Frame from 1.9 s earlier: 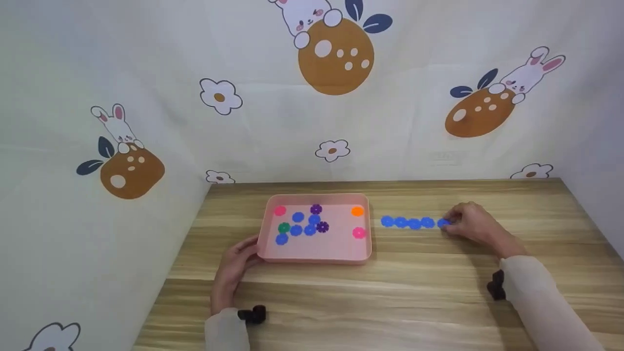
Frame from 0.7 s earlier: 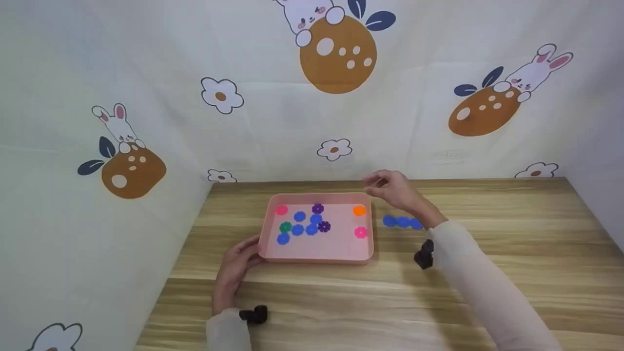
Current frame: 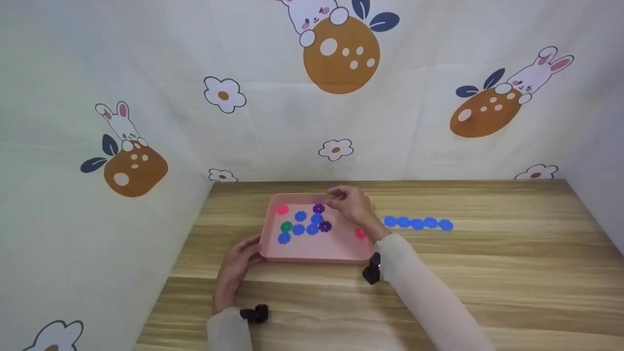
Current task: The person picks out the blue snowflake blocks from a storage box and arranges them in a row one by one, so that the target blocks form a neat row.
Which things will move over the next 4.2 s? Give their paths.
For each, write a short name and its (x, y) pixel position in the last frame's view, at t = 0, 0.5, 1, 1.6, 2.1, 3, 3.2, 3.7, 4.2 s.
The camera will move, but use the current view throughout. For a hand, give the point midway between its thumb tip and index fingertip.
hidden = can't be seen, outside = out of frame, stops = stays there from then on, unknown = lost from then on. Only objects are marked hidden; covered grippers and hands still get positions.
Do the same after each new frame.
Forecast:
right hand: (322, 201) (313, 212) (312, 215) (311, 219) (310, 221) (310, 224) (309, 225) (308, 219) (316, 215)

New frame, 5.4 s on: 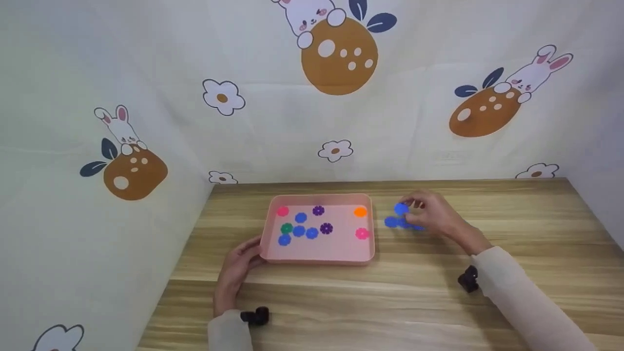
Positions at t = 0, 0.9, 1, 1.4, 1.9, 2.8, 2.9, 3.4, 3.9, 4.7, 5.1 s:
blue snowflake block: (402, 209) (460, 219) (462, 221) stops
right hand: (399, 213) (457, 223) (459, 225) (459, 228) (439, 211) (343, 210) (337, 214) (312, 231) (302, 234) stops

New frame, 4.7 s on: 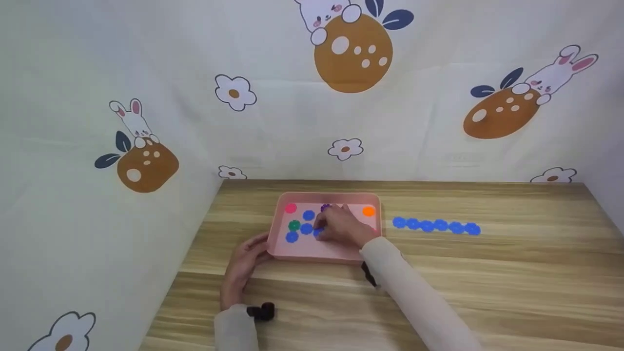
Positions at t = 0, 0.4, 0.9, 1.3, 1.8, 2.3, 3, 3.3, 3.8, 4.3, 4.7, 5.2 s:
blue snowflake block: (318, 232) (318, 232) (320, 230) (327, 223) (354, 211) (386, 202) (446, 204) (468, 211) (488, 223) (489, 229) stops
right hand: (310, 235) (310, 235) (312, 233) (319, 226) (348, 216) (378, 206) (441, 208) (463, 217) (479, 227) (483, 231) (479, 231) (450, 207)

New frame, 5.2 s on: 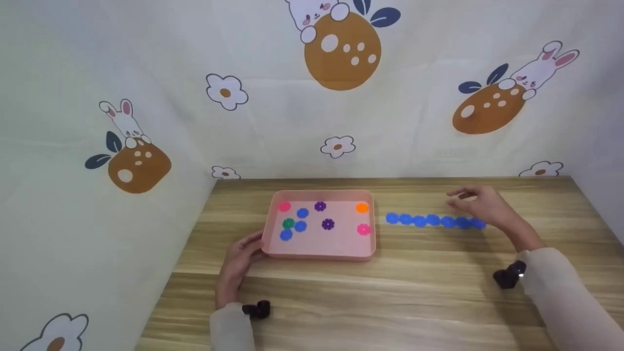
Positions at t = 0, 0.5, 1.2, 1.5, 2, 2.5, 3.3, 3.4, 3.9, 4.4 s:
right hand: (441, 202) (389, 186) (328, 205) (319, 215) (300, 224) (294, 225) (293, 228) stops

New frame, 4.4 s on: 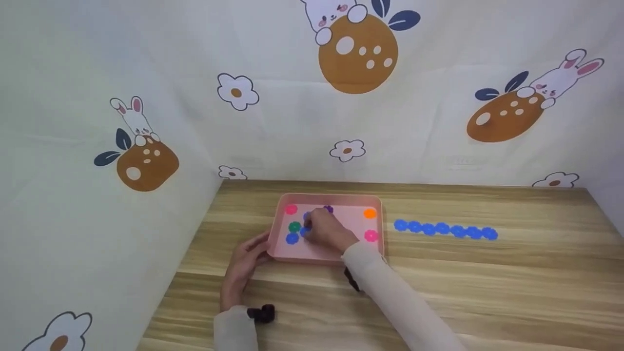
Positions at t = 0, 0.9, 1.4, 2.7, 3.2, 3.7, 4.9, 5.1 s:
blue snowflake block: (305, 231) (306, 232) (307, 232) (347, 210) (384, 214) (424, 211) (504, 227) (506, 232)
right hand: (299, 234) (299, 236) (300, 235) (341, 216) (378, 218) (422, 215) (500, 232) (502, 235)

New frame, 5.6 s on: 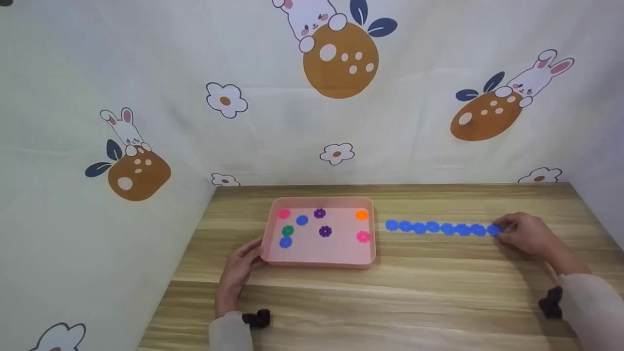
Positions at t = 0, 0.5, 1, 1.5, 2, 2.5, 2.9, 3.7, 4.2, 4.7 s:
right hand: (491, 233) (473, 210) (421, 192) (372, 189) (334, 189) (306, 202) (298, 213) (297, 222) stops

